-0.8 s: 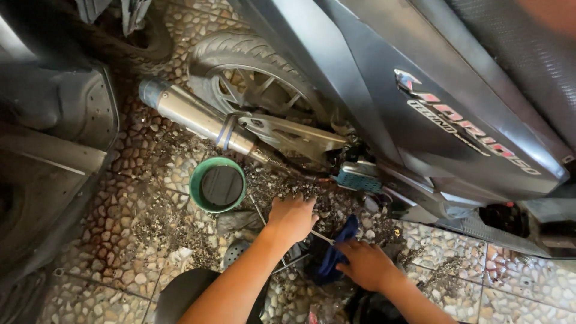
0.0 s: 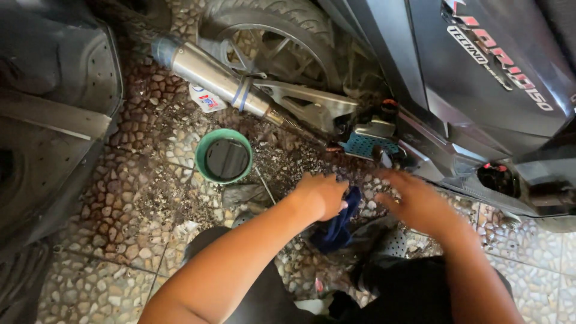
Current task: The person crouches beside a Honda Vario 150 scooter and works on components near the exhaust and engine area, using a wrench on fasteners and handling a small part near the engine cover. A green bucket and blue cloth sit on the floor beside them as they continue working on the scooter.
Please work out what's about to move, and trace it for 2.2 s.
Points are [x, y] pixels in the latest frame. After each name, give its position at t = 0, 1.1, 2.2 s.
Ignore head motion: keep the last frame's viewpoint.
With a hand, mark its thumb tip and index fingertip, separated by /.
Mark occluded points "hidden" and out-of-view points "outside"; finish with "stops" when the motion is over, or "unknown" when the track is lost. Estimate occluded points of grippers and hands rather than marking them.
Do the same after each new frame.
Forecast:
left hand: [346, 205]/[345, 182] [327, 194]/[324, 169] [329, 196]/[325, 169]
right hand: [377, 200]/[376, 174] [380, 217]/[372, 189] [371, 219]/[364, 192]

